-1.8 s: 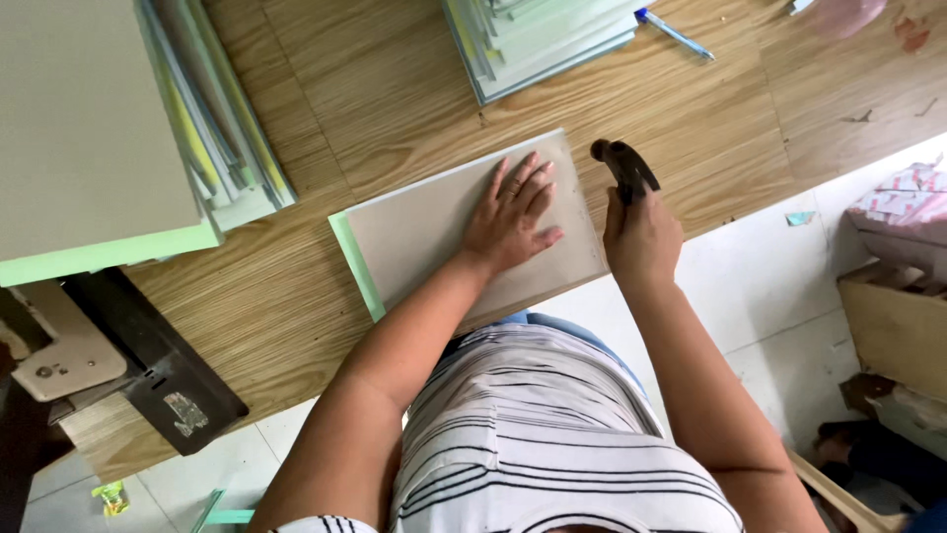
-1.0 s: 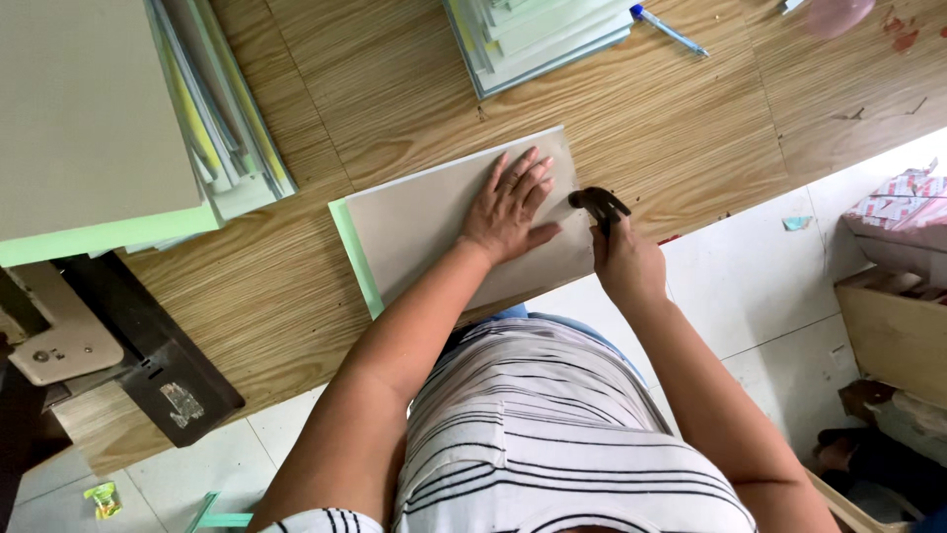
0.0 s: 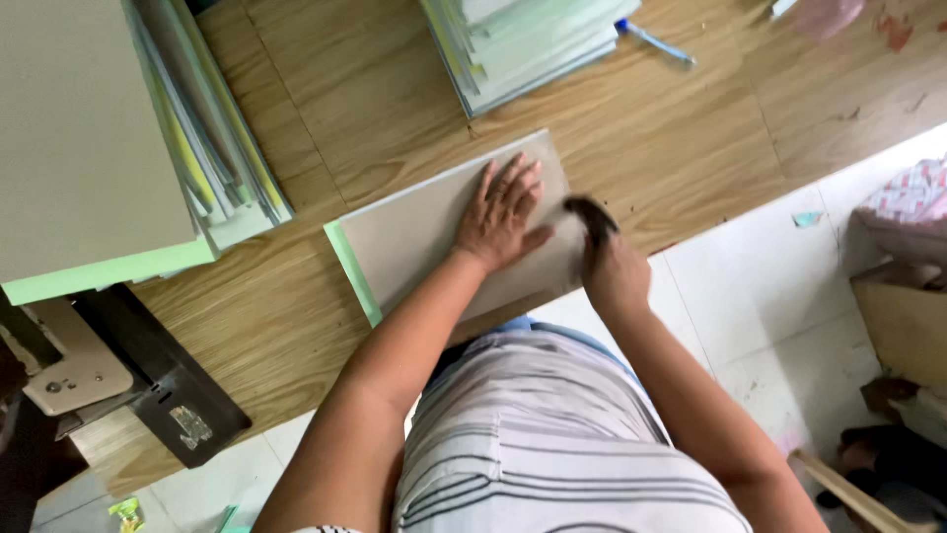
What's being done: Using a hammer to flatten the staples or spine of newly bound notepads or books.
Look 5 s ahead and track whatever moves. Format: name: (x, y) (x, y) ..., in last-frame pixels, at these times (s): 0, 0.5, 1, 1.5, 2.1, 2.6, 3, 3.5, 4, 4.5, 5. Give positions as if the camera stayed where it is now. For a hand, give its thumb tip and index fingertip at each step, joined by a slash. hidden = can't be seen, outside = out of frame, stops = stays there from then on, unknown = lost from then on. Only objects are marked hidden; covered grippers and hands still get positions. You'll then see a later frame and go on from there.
claw hammer: (596, 225) (618, 204) (604, 224) (614, 245) (641, 271) (621, 234) (627, 241) (634, 249) (682, 205) (654, 174) (654, 174)
cardboard-backed notepad with yellow front: (444, 244) (448, 241) (445, 238) (450, 235) (450, 230) (451, 226) (451, 231) (458, 234) (479, 249) (408, 255) (279, 217)
left hand: (553, 234)/(538, 186) (551, 233)/(536, 185) (556, 222)/(540, 176) (554, 220)/(538, 174) (554, 218)/(535, 172) (553, 215)/(534, 170) (554, 221)/(535, 176) (556, 304)/(539, 230) (544, 307)/(566, 280) (444, 267)/(444, 232) (156, 365)/(199, 286)
right hand: (583, 233)/(598, 240) (593, 227)/(611, 230) (597, 236)/(614, 240) (599, 255)/(617, 259) (609, 269)/(626, 279) (612, 248)/(628, 256) (607, 262)/(625, 265) (617, 263)/(634, 265) (668, 215)/(689, 207) (710, 7)/outside outside

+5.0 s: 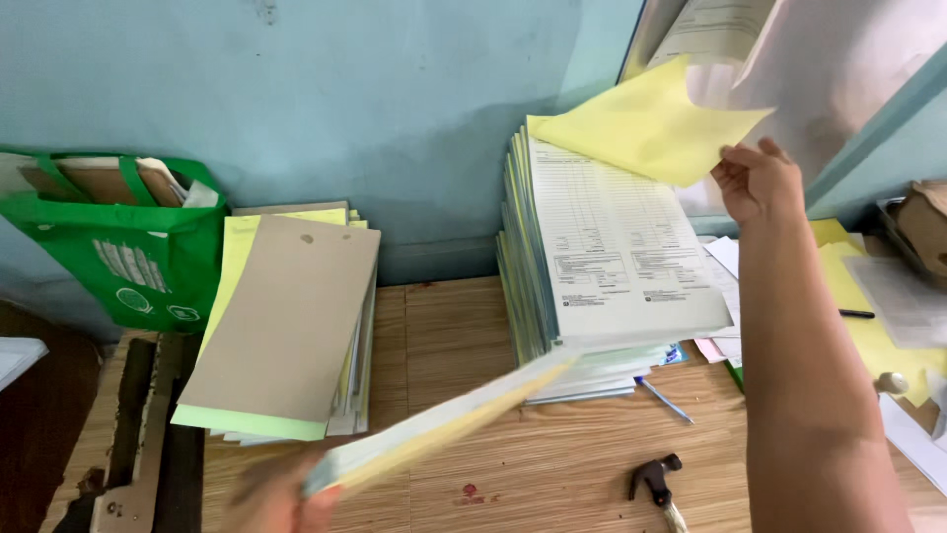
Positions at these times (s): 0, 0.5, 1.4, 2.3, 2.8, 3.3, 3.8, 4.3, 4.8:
claw hammer: (663, 499) (663, 499) (663, 499) (652, 492) (662, 508) (649, 502) (627, 434) (609, 430) (613, 426)
cardboard-backed notepad with yellow front: (436, 426) (499, 353) (618, 214) (613, 312) stops
notepad with stained cardboard back: (284, 323) (284, 323) (284, 323) (274, 333) (386, 449) (500, 479) (509, 467) stops
thin yellow cover sheet: (651, 126) (692, 267) hidden hidden hidden hidden hidden hidden hidden
right hand: (728, 147)/(745, 149) (734, 271)/(687, 276) (707, 500)/(671, 468) (638, 515)/(667, 464) (661, 530)/(682, 510) (641, 518)/(654, 520) (616, 448)/(629, 453) (602, 443)/(616, 446) (606, 442)/(618, 448)

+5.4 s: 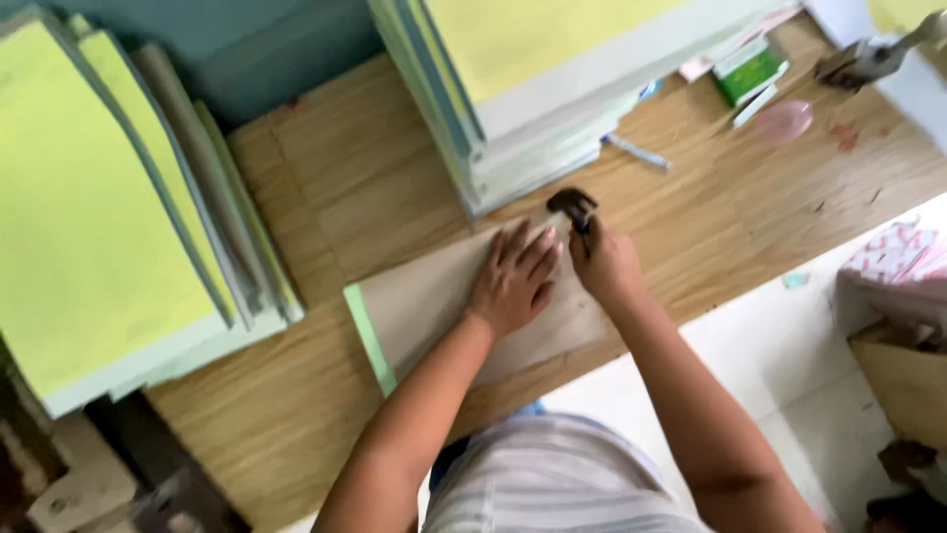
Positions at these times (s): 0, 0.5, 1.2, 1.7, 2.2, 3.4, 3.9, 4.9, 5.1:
claw hammer: (579, 218) (601, 240) (579, 224) (595, 264) (600, 266) (593, 278) (610, 299) (636, 296) (613, 300)
notepad with stained cardboard back: (476, 303) (471, 307) (474, 305) (472, 318) (476, 317) (476, 321) (477, 320) stops
left hand: (554, 292)/(559, 255) (553, 291)/(559, 252) (553, 293)/(558, 257) (563, 307)/(545, 255) (564, 311)/(547, 257) (569, 315)/(550, 264) (574, 363)/(582, 338) stops
right hand: (571, 240)/(586, 240) (582, 255)/(600, 257) (575, 247)/(591, 249) (588, 284)/(606, 286) (593, 286)/(608, 287) (594, 290)/(610, 293) (603, 315)/(620, 313) (624, 313)/(636, 321) (611, 326)/(626, 329)

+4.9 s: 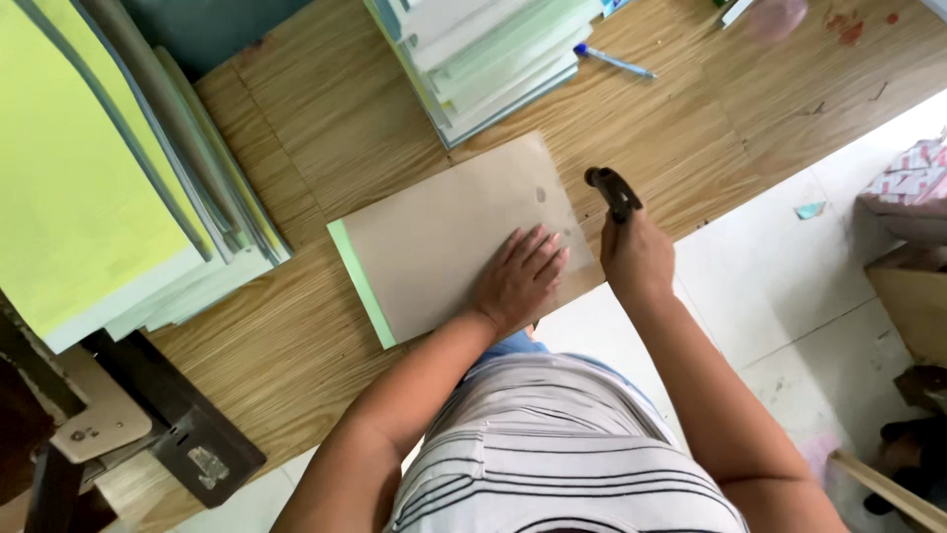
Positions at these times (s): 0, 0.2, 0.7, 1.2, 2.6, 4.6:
claw hammer: (618, 200) (596, 209) (622, 253) (614, 245) (605, 254) hidden
notepad with stained cardboard back: (460, 240) (458, 239) (456, 240) (458, 237) (460, 237) outside
left hand: (557, 277)/(565, 250) (560, 276)/(568, 250) (555, 278)/(568, 260) (548, 283)/(572, 265) (554, 281)/(572, 264) outside
right hand: (606, 217)/(619, 227) (594, 234)/(611, 237) (609, 271)/(627, 271) (600, 265)/(619, 268) (599, 267)/(615, 271) unknown

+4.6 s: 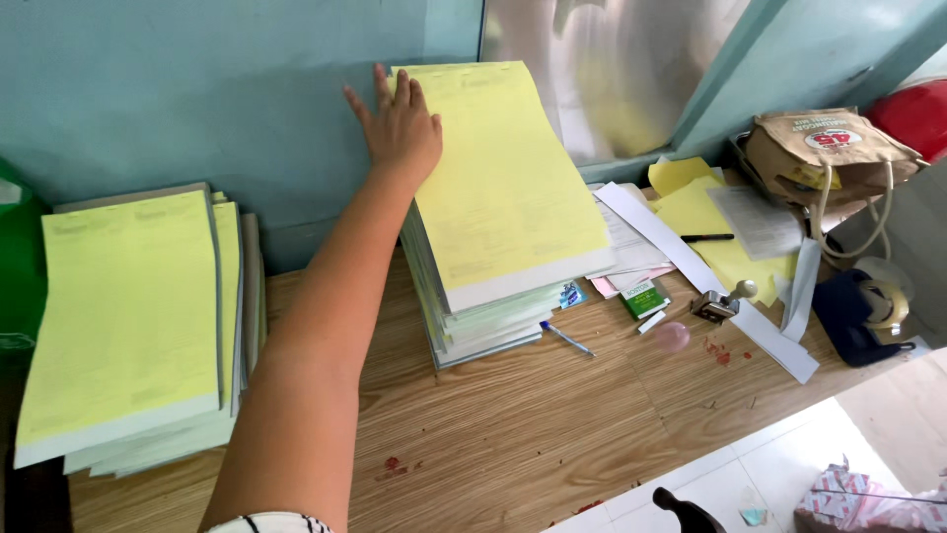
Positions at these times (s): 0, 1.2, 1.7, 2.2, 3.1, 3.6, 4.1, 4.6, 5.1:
claw hammer: hidden hidden (576, 486) (608, 520) (566, 439) (547, 407) (547, 410) (547, 409) (564, 408)
notepad with stained cardboard back: (500, 178) (483, 281) stops
cardboard-backed notepad with yellow front: (126, 323) (157, 304) (54, 296) (258, 423) (432, 466) (433, 477) (430, 475) stops
left hand: (438, 113)/(416, 79) (216, 259)/(197, 252) outside (99, 420)/(120, 390) (499, 463)/(518, 435) (510, 474)/(526, 441) stops

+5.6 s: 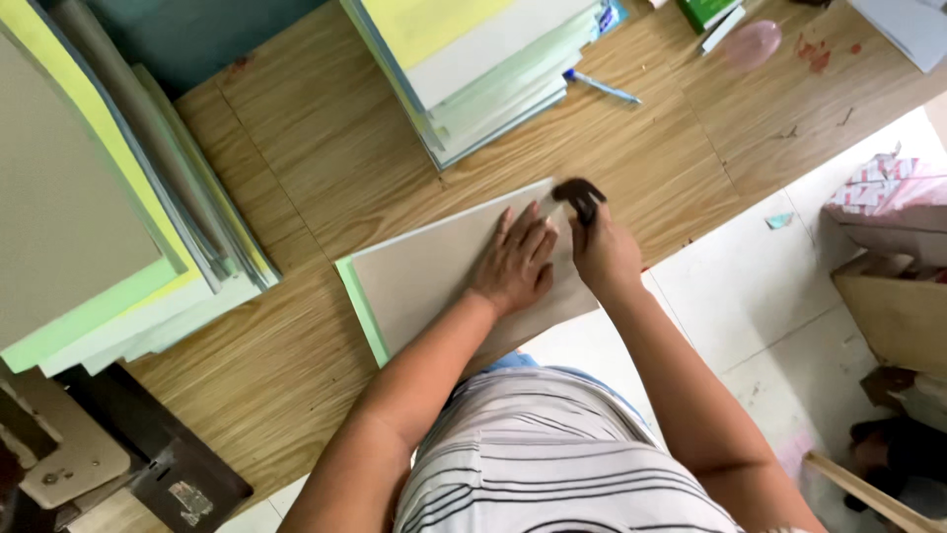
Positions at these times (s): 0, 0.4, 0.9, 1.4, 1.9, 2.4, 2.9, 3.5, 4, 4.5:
claw hammer: (583, 204) (602, 221) (607, 230) (598, 239) (603, 238) (622, 261) (629, 254) (636, 282) (613, 256) (631, 247)
cardboard-backed notepad with yellow front: (463, 275) (467, 272) (467, 276) (469, 275) (466, 272) (476, 279) (480, 276) (478, 273) (479, 271) (487, 263)
left hand: (551, 268)/(558, 231) (564, 274)/(549, 240) (567, 273)/(550, 240) (569, 278)/(554, 243) (567, 275)/(553, 240) (560, 322)/(589, 299) (562, 321)/(593, 299) (555, 319)/(590, 294) (562, 315)/(593, 296) (572, 294)/(593, 267)
right hand: (574, 222)/(593, 226) (585, 241)/(608, 245) (588, 241)/(609, 246) (589, 246)/(607, 256) (578, 243)/(603, 254) (606, 275)/(625, 279) (607, 266)/(625, 273) (615, 286)/(632, 292) (608, 272)/(624, 276) (615, 258)/(635, 263)

